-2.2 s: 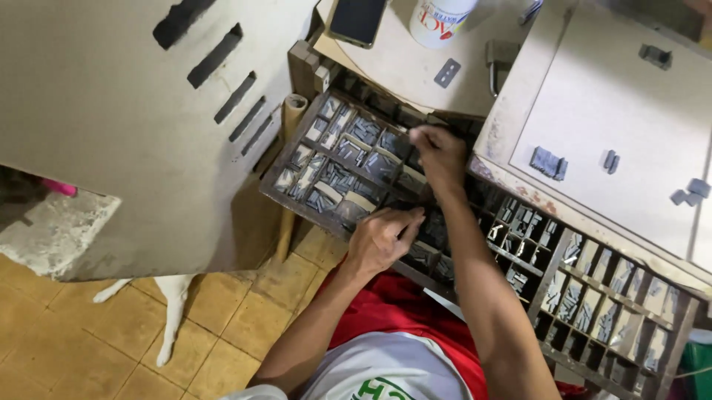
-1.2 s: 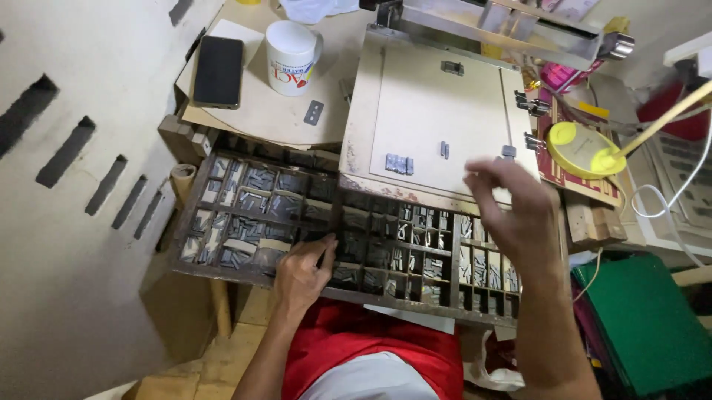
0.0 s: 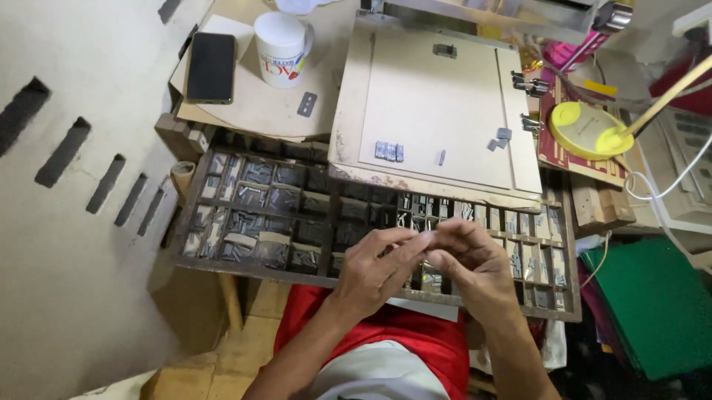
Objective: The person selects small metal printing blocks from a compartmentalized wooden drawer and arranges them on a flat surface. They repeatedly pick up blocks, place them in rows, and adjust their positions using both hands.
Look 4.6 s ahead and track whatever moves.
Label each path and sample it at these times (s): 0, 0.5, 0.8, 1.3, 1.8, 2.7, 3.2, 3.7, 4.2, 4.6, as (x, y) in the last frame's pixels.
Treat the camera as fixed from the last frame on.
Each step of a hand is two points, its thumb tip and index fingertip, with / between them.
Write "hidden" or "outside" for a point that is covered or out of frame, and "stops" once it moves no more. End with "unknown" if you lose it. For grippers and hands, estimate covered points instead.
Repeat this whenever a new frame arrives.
dark wooden type drawer with cardboard-lined compartments: (373, 220) (373, 220) (373, 220) (373, 220) (373, 220) (373, 220) (373, 220) (373, 220) (378, 223) (401, 214)
small sliver of metal type: (431, 236) (398, 253) (400, 245) (398, 242) (417, 291) (389, 280) hidden hidden hidden hidden
small sliver of metal type: (442, 158) (442, 158) (442, 158) (442, 205) (419, 294) (391, 280) (369, 283) (415, 232) hidden hidden
left hand: (421, 252)/(427, 234) (398, 267)/(399, 249) (397, 259)/(399, 241) (394, 254)/(403, 242) (408, 288)/(419, 280) (383, 289)/(389, 274) (212, 252)/(211, 247) (220, 244)/(215, 237) (192, 271)/(196, 282) (215, 237)/(212, 222)
right hand: (430, 257)/(436, 225) (444, 162)/(445, 161) (460, 155)/(457, 148) (440, 207)/(430, 201) (427, 294)/(418, 292) (392, 284)/(391, 276) (369, 282)/(368, 274) (414, 233)/(416, 231) (510, 313)/(498, 332) (525, 303)/(511, 305)

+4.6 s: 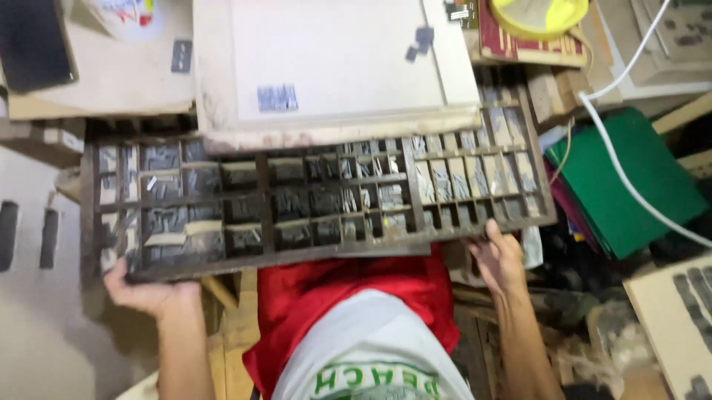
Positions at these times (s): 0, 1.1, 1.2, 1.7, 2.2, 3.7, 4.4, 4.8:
dark wooden type drawer with cardboard-lined compartments: (317, 176) (474, 102) stops
left hand: (113, 259)/(114, 236) (172, 174)/(149, 172) (174, 177)/(134, 171) (195, 117)/(206, 90) (202, 83)/(232, 66) (272, 145)/(256, 113) unknown
right hand: (493, 221)/(480, 226) (488, 125)/(488, 126) (461, 97)/(466, 88) (418, 50)/(410, 46) (422, 52)/(409, 44) (331, 125)/(298, 79) (589, 285)/(583, 265) outside

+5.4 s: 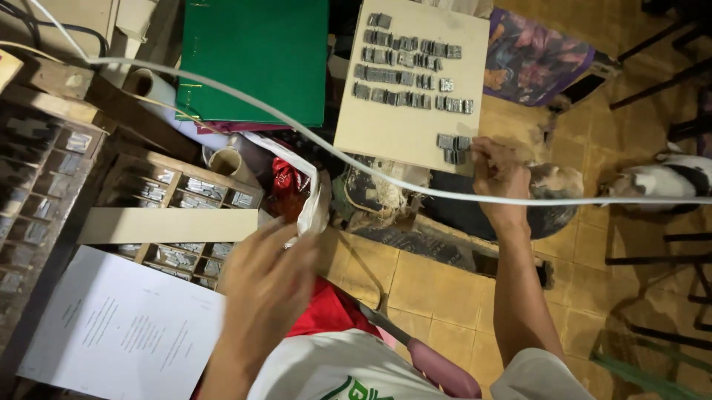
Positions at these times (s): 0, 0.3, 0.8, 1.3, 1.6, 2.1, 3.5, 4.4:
short row of grey metal type blocks: (455, 157) (455, 157) (441, 157) (449, 157) (450, 160) (453, 153) outside outside
left hand: (312, 253)/(314, 238) (394, 177)/(409, 155) (389, 153)/(405, 140) (380, 162)/(395, 136) (375, 169)/(387, 142) (358, 181)/(352, 152) outside outside
right hand: (478, 156)/(473, 142) (479, 149)/(479, 133) (451, 145)/(447, 134) (448, 164)/(467, 143) (447, 169)/(462, 142) (439, 158)/(459, 152) outside outside

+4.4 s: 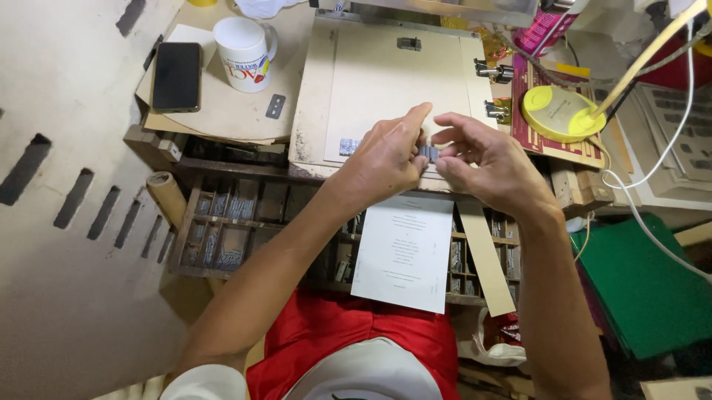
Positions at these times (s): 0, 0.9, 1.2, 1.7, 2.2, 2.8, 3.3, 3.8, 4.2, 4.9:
white printed paper sheet: (404, 251) (404, 251) (404, 251) (404, 251) (404, 251) (404, 251) (404, 251) (404, 257) (467, 254) (416, 266)
left hand: (418, 159)/(433, 111) (394, 185)/(422, 151) (419, 221)/(435, 211) (378, 307)/(381, 297) (376, 305)/(381, 297) (227, 284)/(214, 286) (221, 288)/(214, 285) (244, 294)/(237, 292) (319, 316)/(323, 309) (321, 325)/(323, 311)
right hand: (441, 165)/(434, 118) (433, 166)/(436, 123) (445, 233)/(452, 170) (414, 317)/(408, 306) (393, 320)/(389, 311) (467, 314)/(465, 317) (482, 292)/(479, 295) (444, 321)/(442, 325) (502, 316)/(504, 315) (496, 317)/(490, 321)

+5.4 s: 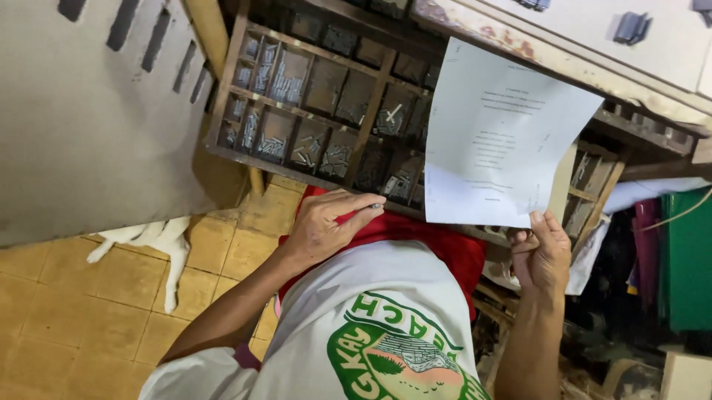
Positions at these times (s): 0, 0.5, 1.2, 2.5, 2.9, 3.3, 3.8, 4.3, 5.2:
white printed paper sheet: (503, 133) (518, 85) (532, 82) stops
left hand: (379, 213)/(383, 198) (382, 209)/(387, 200) (391, 217)/(402, 205) (377, 205)/(382, 194) (385, 210)/(393, 192) (382, 198)/(392, 189) (386, 198)/(393, 188) (370, 191)/(372, 178) (322, 161)/(323, 148)
right hand: (535, 213)/(531, 202) (546, 139)/(545, 134) (410, 227)/(410, 211) (398, 208)/(394, 196) (395, 203)/(391, 196) (402, 193)/(399, 189) (398, 207)/(401, 192) (396, 183)/(394, 179) (336, 56)/(342, 49)

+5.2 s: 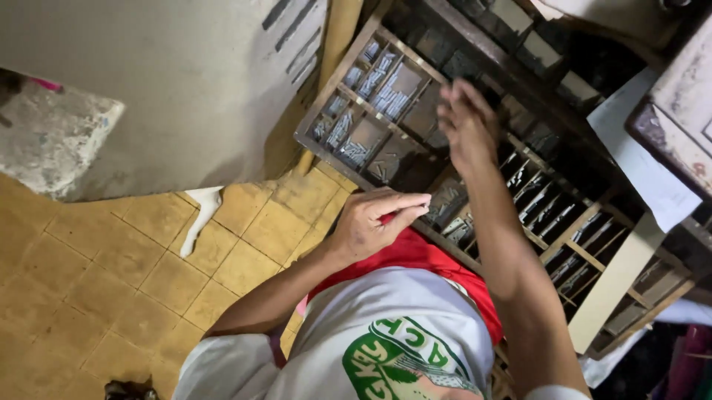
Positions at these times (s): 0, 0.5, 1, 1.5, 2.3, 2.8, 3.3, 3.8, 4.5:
short row of grey metal type blocks: hidden hidden outside outside outside outside outside (580, 283) (530, 305)
left hand: (424, 208)/(432, 197) (435, 229)/(444, 222) (405, 228)/(415, 217) (402, 224)/(410, 212) (405, 227)/(413, 213) (406, 229)/(417, 214) (425, 240)/(435, 222) (533, 277)/(560, 280) (513, 300)/(525, 297)
right hand: (454, 92)/(459, 83) (434, 248)/(443, 224) (478, 156)/(477, 152) (624, 292)/(648, 284) outside outside outside (556, 286)/(569, 301) (519, 307)/(524, 295)

